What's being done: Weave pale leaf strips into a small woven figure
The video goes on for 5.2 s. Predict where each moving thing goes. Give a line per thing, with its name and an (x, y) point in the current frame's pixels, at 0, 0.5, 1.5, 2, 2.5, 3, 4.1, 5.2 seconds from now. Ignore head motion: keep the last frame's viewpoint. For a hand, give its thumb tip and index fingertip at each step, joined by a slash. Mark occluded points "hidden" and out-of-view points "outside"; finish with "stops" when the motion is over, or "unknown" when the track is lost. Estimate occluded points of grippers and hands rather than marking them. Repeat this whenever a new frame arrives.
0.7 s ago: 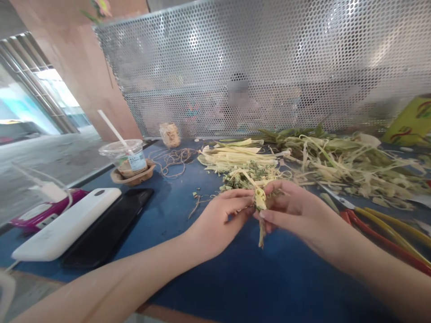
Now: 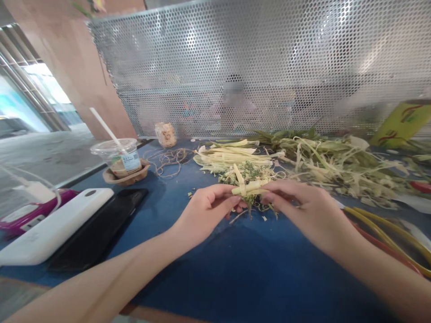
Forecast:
small woven pale leaf figure: (248, 189) (248, 185) (255, 196) (255, 195) (257, 194) (258, 191) (249, 180) (246, 186)
left hand: (245, 197)/(248, 198) (247, 200)/(241, 187) (266, 214)/(266, 205) (262, 210)/(263, 206) (266, 215)/(268, 208) (263, 206)/(261, 201) (241, 193)/(237, 189) (245, 193)/(241, 184)
right hand: (267, 193)/(261, 195) (264, 191)/(264, 208) (255, 203)/(249, 205) (256, 201)/(255, 203) (256, 201)/(255, 200) (272, 183)/(258, 186) (265, 184)/(261, 175) (267, 188)/(256, 194)

